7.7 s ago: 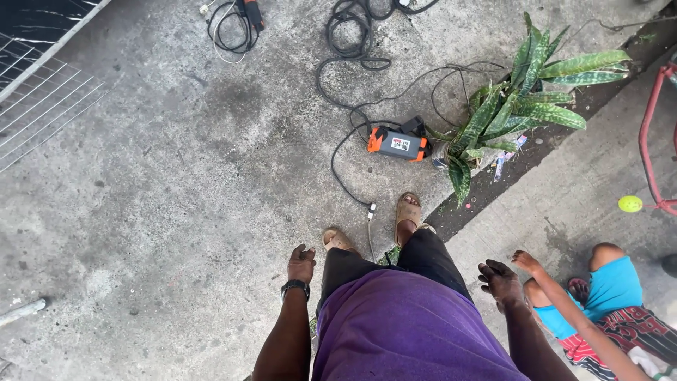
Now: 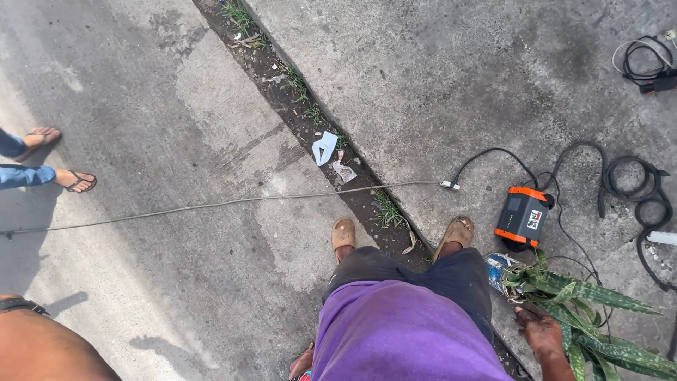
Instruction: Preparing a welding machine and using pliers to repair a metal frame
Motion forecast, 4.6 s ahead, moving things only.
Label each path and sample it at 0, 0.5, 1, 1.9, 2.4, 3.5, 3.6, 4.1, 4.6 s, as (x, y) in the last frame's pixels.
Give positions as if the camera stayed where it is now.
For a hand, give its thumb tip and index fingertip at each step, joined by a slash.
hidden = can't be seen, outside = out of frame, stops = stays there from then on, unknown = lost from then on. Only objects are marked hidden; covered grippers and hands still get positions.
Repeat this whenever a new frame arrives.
pale yellow welding electrode box: hidden (62, 144) (202, 183) (516, 211) outside outside outside (554, 369) (554, 369)
steel locking pliers: hidden hidden (178, 195) (495, 207) outside (510, 380) (509, 379) outside outside
right hand: (518, 314)/(522, 305) (526, 306)/(531, 299) (501, 380)/(498, 368) outside outside outside outside outside outside

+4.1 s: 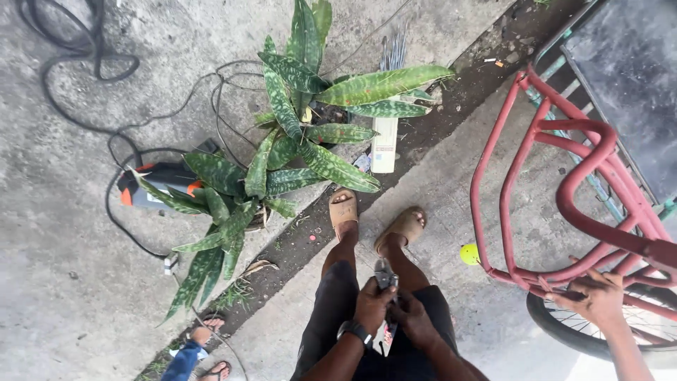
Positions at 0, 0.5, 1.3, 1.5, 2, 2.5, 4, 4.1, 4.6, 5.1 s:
steel locking pliers: (387, 294) (479, 350) (463, 312) (462, 307) (465, 282) (456, 290) (463, 265) (466, 265) (412, 254) (376, 236)
short red metal rods: (548, 288) (548, 288) (548, 288) (484, 247) (488, 250) (487, 248) (492, 241) (491, 241) (489, 239) (486, 236)
left hand: (393, 290)/(392, 282) (434, 346)/(438, 330) (478, 258)/(482, 227) (474, 250)/(476, 226) (482, 249)/(483, 226) (478, 241)/(481, 210) (482, 230)/(470, 205) (480, 228)/(466, 203) (478, 223)/(465, 197) (479, 225)/(468, 194)
right hand: (392, 310)/(388, 301) (480, 366)/(494, 340) (482, 255)/(504, 255) (482, 250)/(504, 254) (495, 249)/(509, 239) (459, 296)/(457, 284) (450, 279)/(456, 254) (454, 278)/(463, 252) (409, 256)/(402, 251) (389, 261)/(383, 249)

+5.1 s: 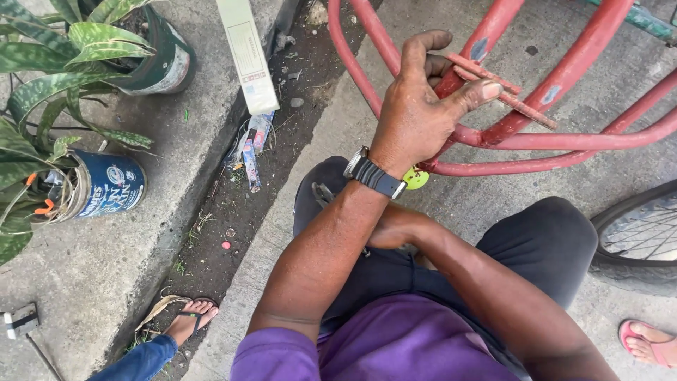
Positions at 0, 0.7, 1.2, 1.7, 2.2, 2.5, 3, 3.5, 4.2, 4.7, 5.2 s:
steel locking pliers: (336, 210) (342, 240) (347, 263) (341, 264) (348, 263) (344, 270) (344, 272) (341, 275) (461, 298) (495, 288) (372, 268)
short red metal rods: (495, 86) (497, 85) (500, 97) (477, 84) (518, 84) (529, 105) (539, 105) (526, 100) (493, 103) (490, 116) (486, 111)
left hand: (488, 96)/(443, 36) (490, 98)/(445, 36) (494, 111)/(442, 46) (472, 96)/(430, 44) (517, 114)/(479, 44) (514, 122)/(474, 52) (526, 126)/(481, 52) (515, 118)/(470, 47) (488, 117)/(447, 51) (482, 128)/(445, 63) (476, 120)/(439, 53)
right hand: (366, 249)/(357, 231) (352, 268)/(344, 263) (380, 275)/(374, 255) (380, 276)/(389, 259) (393, 288)/(400, 288) (384, 293)/(388, 282) (389, 288)/(397, 293) (386, 293)/(387, 283) (477, 283)/(451, 274) (504, 290)/(482, 266) (389, 284)/(404, 293)

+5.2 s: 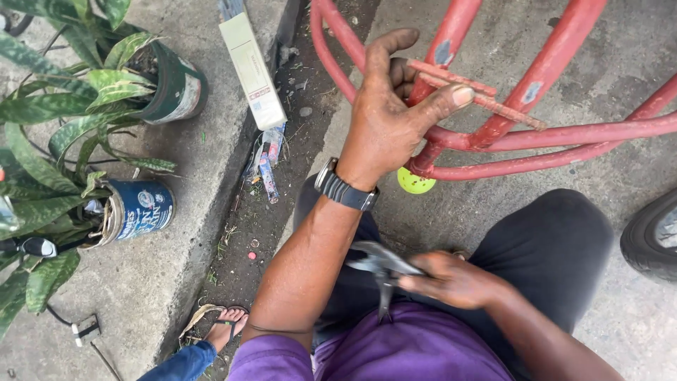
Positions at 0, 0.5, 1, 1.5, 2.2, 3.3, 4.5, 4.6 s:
steel locking pliers: (387, 267) (371, 260) (378, 260) (375, 259) (374, 260) (364, 259) (357, 261) (355, 262)
short red metal rods: (468, 90) (476, 92) (471, 84) (483, 91) (481, 99) (467, 103) (454, 109) (453, 109)
left hand: (459, 101)/(410, 37) (469, 108)/(407, 36) (459, 106)/(403, 28) (468, 109)/(418, 33) (468, 113)/(417, 37) (455, 117)/(404, 46) (447, 123)/(410, 67) (444, 124)/(409, 68)
right hand: (406, 281)/(424, 290) (408, 271)/(402, 274) (415, 287)/(408, 275) (415, 276)/(406, 283) (414, 284)/(408, 277) (404, 277)/(397, 283) (386, 283)/(389, 286) (383, 273)/(379, 276)

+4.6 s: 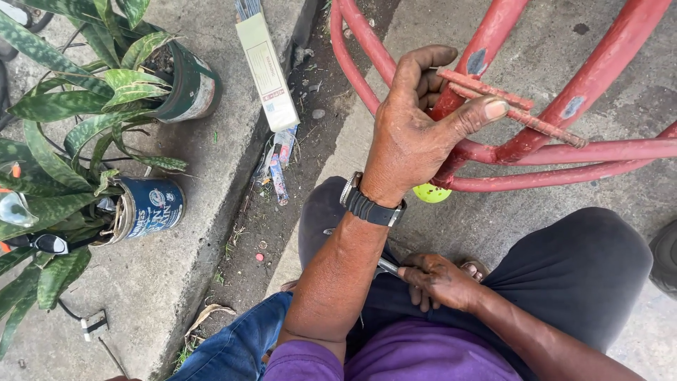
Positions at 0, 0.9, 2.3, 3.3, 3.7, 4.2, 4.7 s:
steel locking pliers: (376, 260) (422, 286) (492, 239) (511, 185) (511, 201) (429, 227) (433, 170)
short red metal rods: (501, 102) (483, 101) (444, 105) (468, 81) (461, 77) (446, 87) (474, 86)
left hand: (491, 118)/(453, 55) (477, 116)/(440, 57) (438, 111)/(404, 55) (464, 82)/(417, 32) (456, 89)/(416, 30) (445, 94)/(400, 41) (464, 92)/(415, 42)
right hand: (405, 274)/(400, 276) (456, 319)/(450, 313) (521, 269)/(462, 218) (551, 207)/(477, 141) (549, 214)/(489, 159) (453, 249)/(424, 217) (422, 188)/(418, 171)

